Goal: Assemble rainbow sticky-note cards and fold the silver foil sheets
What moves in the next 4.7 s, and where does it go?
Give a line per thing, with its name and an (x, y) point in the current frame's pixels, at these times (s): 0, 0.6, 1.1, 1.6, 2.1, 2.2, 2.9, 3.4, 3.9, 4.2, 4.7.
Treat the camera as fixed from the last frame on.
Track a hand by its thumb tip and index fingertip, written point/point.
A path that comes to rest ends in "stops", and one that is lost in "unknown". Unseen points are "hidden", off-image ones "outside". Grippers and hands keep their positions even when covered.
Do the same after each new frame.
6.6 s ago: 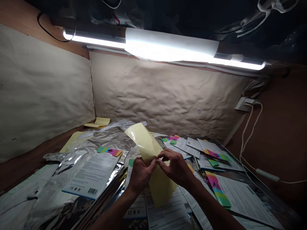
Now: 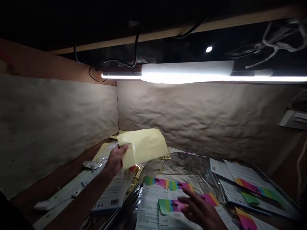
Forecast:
glossy yellow sticker sheet: (143, 146) (170, 172) (171, 172) (169, 174) (167, 174) (166, 173) (159, 165) (156, 163) (156, 164) (156, 163) (167, 172)
left hand: (130, 144)/(129, 143) (162, 179)/(161, 174) (162, 178)/(162, 177) (165, 186)/(164, 191) (165, 190)/(157, 200) (165, 190)/(157, 200) (154, 171)/(153, 169) (150, 167)/(150, 166) (150, 167)/(149, 165) (149, 166)/(149, 166) (147, 173)/(149, 169)
right hand: (188, 198)/(182, 190) (178, 169)/(178, 163) (179, 169)/(182, 161) (166, 186)/(164, 185) (169, 189)/(165, 190) (169, 189)/(165, 190) (198, 173)/(195, 173) (188, 188)/(186, 190) (184, 190)/(183, 193) (186, 194)/(179, 190) (199, 176)/(195, 172)

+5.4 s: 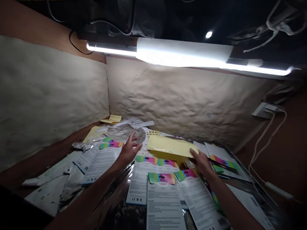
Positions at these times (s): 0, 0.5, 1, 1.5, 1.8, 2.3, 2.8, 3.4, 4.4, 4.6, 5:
white pack with rainbow header: (164, 203) (164, 203) (156, 209) (145, 183) (145, 178) (147, 178) (147, 181) (148, 181) stops
white pack with rainbow header: (237, 204) (237, 204) (237, 204) (237, 204) (236, 198) (210, 212) (197, 207) (185, 185) (179, 192) (181, 192) (182, 188)
left hand: (143, 144)/(136, 133) (145, 196)/(148, 179) (155, 183)/(148, 158) (148, 170)/(147, 152) (152, 186)/(157, 170) (152, 185)/(158, 171) (155, 184)/(158, 170) (152, 180)/(156, 168) (146, 173)/(149, 162) (147, 172)/(148, 159) (150, 166)/(140, 148)
right hand: (190, 147)/(190, 147) (192, 216)/(188, 199) outside/(172, 219) (240, 228)/(231, 208) (244, 217)/(231, 202) (209, 214)/(206, 195) (199, 194)/(204, 176) (189, 173)/(186, 167) (185, 180)/(181, 170) (186, 180)/(181, 170) (190, 180)/(186, 167)

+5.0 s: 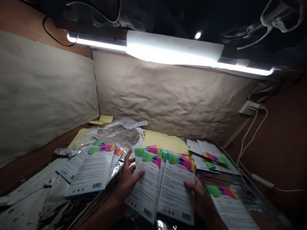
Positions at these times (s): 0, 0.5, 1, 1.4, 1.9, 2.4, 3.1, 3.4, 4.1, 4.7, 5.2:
white pack with rainbow header: (145, 183) (142, 171) (146, 174) (143, 180) (144, 185) hidden hidden hidden hidden hidden hidden
white pack with rainbow header: (177, 188) (188, 182) (182, 192) (174, 193) (173, 194) (177, 191) hidden hidden hidden hidden hidden
stack of white packs with rainbow headers: (162, 184) (173, 175) (164, 183) (161, 186) (161, 188) (160, 184) (158, 188) (157, 184) (149, 169) (150, 171) (146, 174)
long white paper strip: (138, 125) (138, 125) (138, 125) (138, 125) (138, 125) (138, 125) (138, 125) (138, 125) (137, 124) (169, 131) (168, 143)
left hand: (144, 169)/(133, 150) (138, 159)/(136, 156) (142, 164)/(137, 157) (147, 171)/(144, 164) (150, 177)/(150, 172) (129, 157)/(131, 154) (159, 199)/(154, 178) (161, 199)/(156, 170) (147, 172)/(144, 162) (144, 166)/(140, 161) (145, 163)/(140, 157)
right hand: (185, 180)/(181, 167) (201, 178)/(197, 164) (193, 185)/(188, 171) (185, 189)/(181, 179) (182, 189)/(178, 178) (187, 184)/(183, 176) (172, 197)/(177, 171) (170, 207)/(178, 176) (145, 122)/(147, 121) (191, 128)/(192, 134) (158, 165)/(155, 167)

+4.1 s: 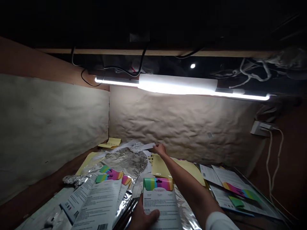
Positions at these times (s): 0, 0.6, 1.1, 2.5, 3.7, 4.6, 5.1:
stack of white packs with rainbow headers: (161, 204) (160, 207) (159, 212) (176, 224) (188, 217) stops
long white paper strip: (145, 147) (179, 155) (176, 169) stops
white paper band: hidden hidden (176, 177) (151, 195) hidden hidden hidden
left hand: (160, 209)/(155, 195) (156, 201)/(150, 193) (156, 196)/(150, 188) (172, 228)/(167, 208) (157, 197)/(158, 198) (155, 198)/(155, 197) (154, 198)/(155, 197)
right hand: (153, 145)/(155, 144) (203, 152)/(205, 159) (172, 200)/(169, 202) outside/(176, 218) (156, 178)/(154, 174) (160, 176)/(158, 177) (155, 178)/(151, 176)

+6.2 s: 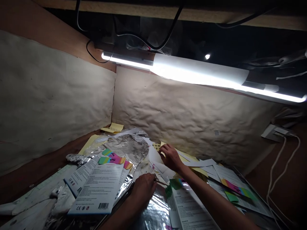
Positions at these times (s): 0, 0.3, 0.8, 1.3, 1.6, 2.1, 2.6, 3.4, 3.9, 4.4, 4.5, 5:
stack of white packs with rainbow headers: (189, 206) (189, 206) (189, 206) (189, 206) (189, 206) (189, 206) (189, 206) (185, 211) (195, 222) (197, 221) outside (196, 222)
white paper band: hidden (234, 217) (234, 217) (234, 217) (234, 217) (234, 217) (234, 217) (234, 217) (238, 221) (236, 220) (238, 222) (232, 220)
left hand: (154, 183)/(156, 182) (155, 184)/(156, 183) (161, 172)/(161, 178) (159, 171)/(156, 171) (158, 171)/(156, 171) (157, 170)/(157, 170) (152, 170)/(146, 162) (175, 191)/(170, 184) (189, 210)/(167, 172) unknown
right hand: (162, 153)/(159, 153) (164, 179)/(166, 169) (168, 160)/(165, 160) (161, 172)/(158, 171) (159, 171)/(156, 170) (159, 168)/(156, 169) (156, 187)/(150, 183) (210, 211)/(203, 205) (206, 229)/(204, 206) outside/(201, 211) outside/(201, 211) (205, 226)/(194, 210)

